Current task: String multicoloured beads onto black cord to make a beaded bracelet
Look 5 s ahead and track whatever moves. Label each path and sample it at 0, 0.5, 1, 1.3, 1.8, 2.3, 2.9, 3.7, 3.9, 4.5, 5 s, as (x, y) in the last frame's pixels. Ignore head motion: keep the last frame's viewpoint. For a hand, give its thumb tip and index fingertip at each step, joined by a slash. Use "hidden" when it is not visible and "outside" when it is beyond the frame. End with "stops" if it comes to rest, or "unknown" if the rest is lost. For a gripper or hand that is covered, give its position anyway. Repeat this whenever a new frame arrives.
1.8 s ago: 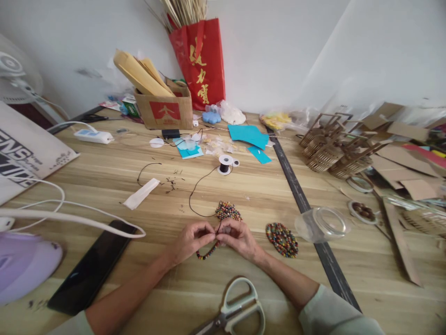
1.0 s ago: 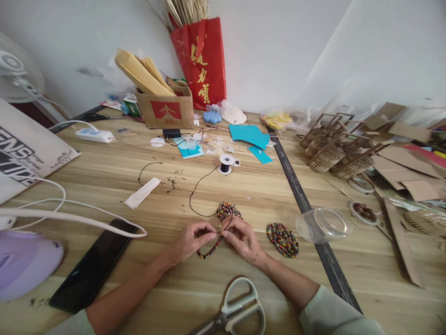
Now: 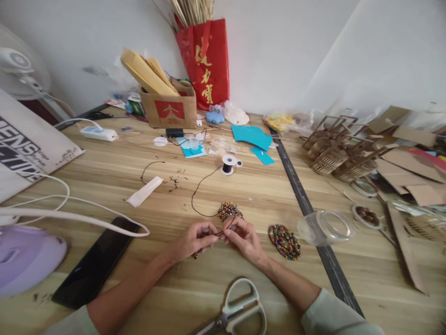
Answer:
left hand: (221, 238)/(215, 239) (219, 230)/(214, 234) (220, 233)/(213, 235) (221, 233)/(213, 236) (221, 239)/(214, 236) (217, 230)/(212, 230) (221, 235)/(214, 233) (217, 232)/(214, 234) (219, 234)/(214, 235) (218, 237)/(214, 239) (220, 237)/(216, 238)
right hand: (226, 232)/(225, 235) (228, 228)/(227, 231) (222, 232)/(223, 227) (220, 234)/(223, 230) (219, 236)/(220, 234) (220, 233)/(219, 227) (220, 234)/(220, 231) (218, 234)/(218, 232) (218, 234)/(218, 231) (218, 235)/(218, 233) (222, 232)/(221, 231)

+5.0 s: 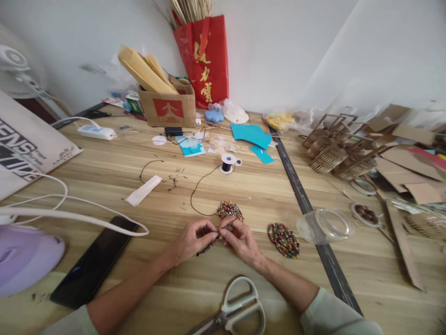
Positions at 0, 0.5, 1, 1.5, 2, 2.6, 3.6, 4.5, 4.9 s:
right hand: (220, 231)/(220, 230) (222, 228)/(221, 228) (221, 229)/(220, 228) (216, 235)/(218, 231) (219, 231)/(220, 230) (217, 235)/(218, 226) (216, 235)/(216, 235) (227, 240)/(228, 242) (231, 238)/(228, 242)

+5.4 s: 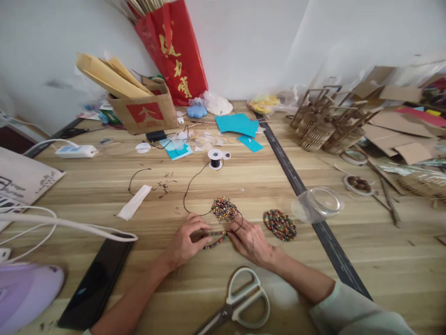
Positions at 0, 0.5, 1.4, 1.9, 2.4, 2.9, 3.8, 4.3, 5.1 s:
multicoloured bead bracelet on black cord: (215, 238) (214, 235) (216, 236) (215, 236) (215, 236) (216, 236) (226, 233) stops
left hand: (211, 237)/(212, 232) (213, 238)/(214, 233) (217, 231)/(223, 233) (219, 233)/(225, 233) (218, 233)/(224, 233) (218, 233)/(225, 234) (229, 254)/(241, 229) (231, 251)/(240, 229) (232, 256)/(240, 229)

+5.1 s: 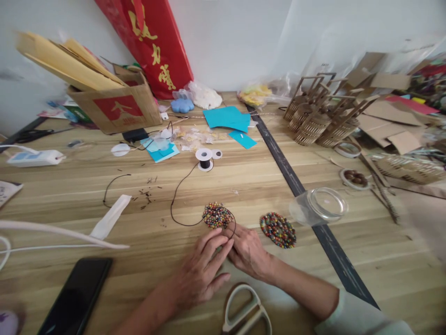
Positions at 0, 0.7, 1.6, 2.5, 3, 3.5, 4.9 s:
multicoloured bead bracelet on black cord: (219, 247) (215, 245) (217, 247) (208, 251) (207, 249) (211, 246) (210, 246)
left hand: (227, 276)/(234, 244) (225, 270)/(232, 239) (226, 277)/(235, 244) (202, 244)/(203, 247) (194, 241)/(196, 247) (216, 242)/(217, 244) (215, 243)/(214, 243)

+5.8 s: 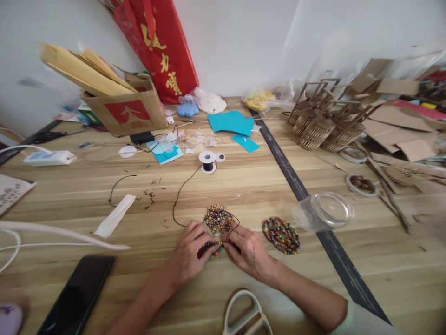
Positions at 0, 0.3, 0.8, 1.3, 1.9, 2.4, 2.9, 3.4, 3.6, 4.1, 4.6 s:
left hand: (217, 243)/(218, 245) (214, 243)/(216, 246) (213, 243)/(214, 247) (214, 242)/(215, 246) (208, 246)/(210, 246) stops

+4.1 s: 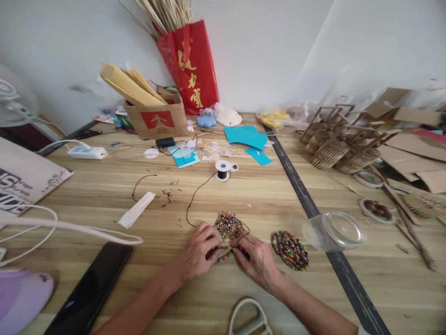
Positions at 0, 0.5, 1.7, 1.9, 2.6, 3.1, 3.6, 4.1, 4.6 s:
left hand: (217, 247)/(220, 252) (216, 249)/(220, 251) (211, 250)/(215, 251) (211, 250)/(215, 251) (212, 249)/(216, 251) (209, 249)/(211, 250) (209, 245)/(212, 249) (210, 246)/(211, 249) (206, 248)/(207, 247)

